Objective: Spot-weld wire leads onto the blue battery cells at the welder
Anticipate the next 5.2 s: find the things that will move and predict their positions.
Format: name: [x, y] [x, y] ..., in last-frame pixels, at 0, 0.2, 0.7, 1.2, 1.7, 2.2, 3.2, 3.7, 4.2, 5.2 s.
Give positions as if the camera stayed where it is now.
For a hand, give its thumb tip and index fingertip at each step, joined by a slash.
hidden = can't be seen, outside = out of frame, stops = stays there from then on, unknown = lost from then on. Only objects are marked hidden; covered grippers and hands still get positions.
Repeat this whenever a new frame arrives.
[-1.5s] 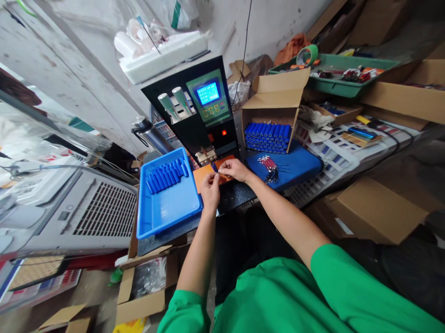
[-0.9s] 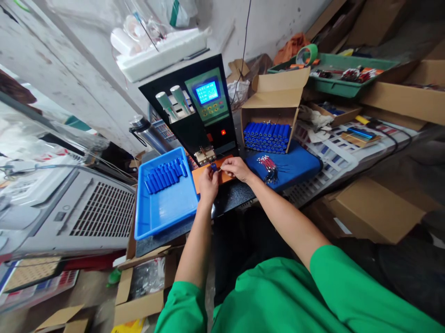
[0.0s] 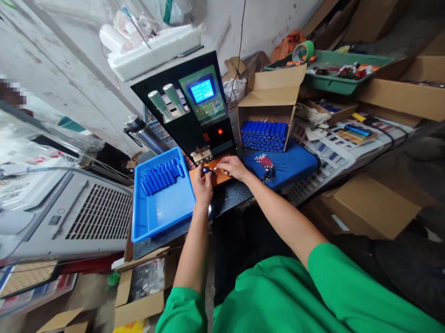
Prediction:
blue battery cell: [207, 170] [209, 168] [208, 168] [208, 168] [208, 167] [209, 168] [210, 170] [209, 171] [223, 165] hidden
left hand: [211, 171]/[206, 163] [213, 170]/[209, 164] [213, 169]/[213, 166] [212, 170]/[213, 165] [212, 169]/[213, 165] [212, 170]/[213, 164] [212, 171]/[213, 165] [214, 171]/[214, 166] [208, 172]/[209, 172] [214, 171]/[214, 171]
right hand: [217, 166]/[220, 169] [216, 165]/[220, 168] [215, 161]/[220, 165] [210, 160]/[218, 166] [210, 162]/[214, 166] [210, 163]/[213, 166] [209, 164]/[213, 166] [212, 168]/[212, 168] [227, 162]/[226, 163] [282, 128]/[280, 124]

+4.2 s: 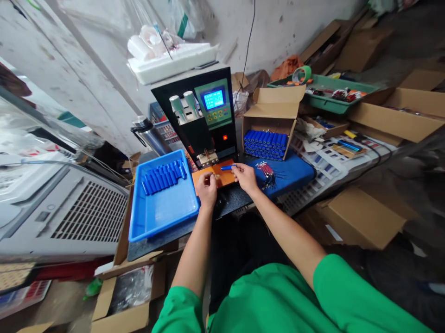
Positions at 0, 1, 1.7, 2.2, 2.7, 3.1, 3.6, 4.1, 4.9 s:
thin wire lead: hidden hidden hidden hidden [264, 163] [273, 149] [237, 177] [223, 185] [219, 177]
left hand: [213, 174]/[213, 174] [218, 173]/[218, 174] [219, 173]/[218, 173] [219, 172]/[218, 173] [220, 172]/[218, 172] [221, 173]/[220, 174] [239, 187]/[237, 186] [223, 189]/[222, 194] [183, 180]/[186, 174]
right hand: [232, 165]/[230, 166] [283, 138]/[282, 134] [286, 140]/[286, 131] [270, 158]/[268, 161] [265, 158]/[265, 161] [273, 138]/[275, 145] [235, 164]/[237, 169] [223, 185]/[224, 185] [219, 176]/[221, 179]

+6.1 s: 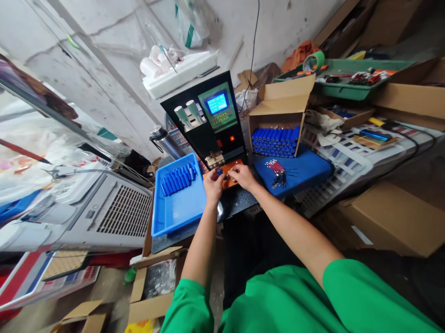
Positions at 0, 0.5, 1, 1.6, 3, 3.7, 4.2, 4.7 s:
thin wire lead: [228, 173] [228, 167] [223, 166] [222, 166] hidden hidden hidden hidden
left hand: [226, 173]/[221, 168] [228, 171]/[224, 168] [227, 171]/[225, 168] [226, 171]/[224, 167] [221, 181]/[218, 178] [218, 181]/[218, 180] [218, 181]/[219, 182] [225, 174]/[227, 177]
right hand: [228, 171]/[230, 174] [227, 165]/[230, 168] [223, 164]/[224, 167] [222, 165]/[223, 167] [227, 165]/[230, 170] stops

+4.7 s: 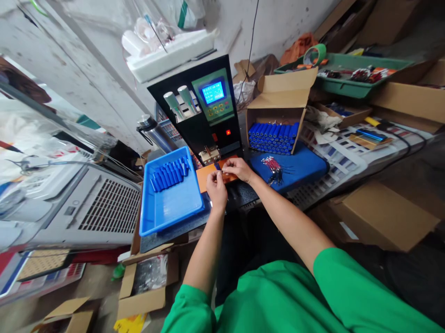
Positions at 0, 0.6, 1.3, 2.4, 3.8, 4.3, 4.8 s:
left hand: [220, 171]/[221, 174] [219, 171]/[220, 173] [222, 174]/[219, 165] stops
right hand: [222, 169]/[224, 170] [221, 169]/[224, 170] [224, 158]/[227, 162] [223, 159]/[226, 164] [217, 162]/[219, 165] stops

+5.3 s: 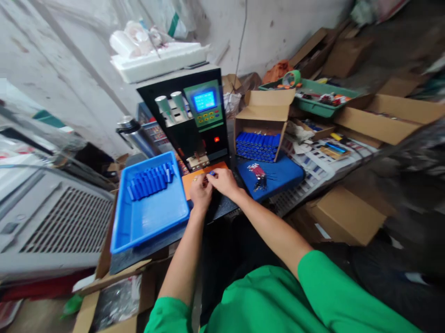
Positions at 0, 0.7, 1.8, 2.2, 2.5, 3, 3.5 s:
blue battery cell: [212, 174] [273, 134] stops
right hand: [208, 174]/[210, 180] [268, 141]/[269, 133] [269, 141]/[269, 136] [270, 143]/[272, 132] [268, 142]/[269, 134] [272, 141]/[273, 134] [268, 142]/[269, 135]

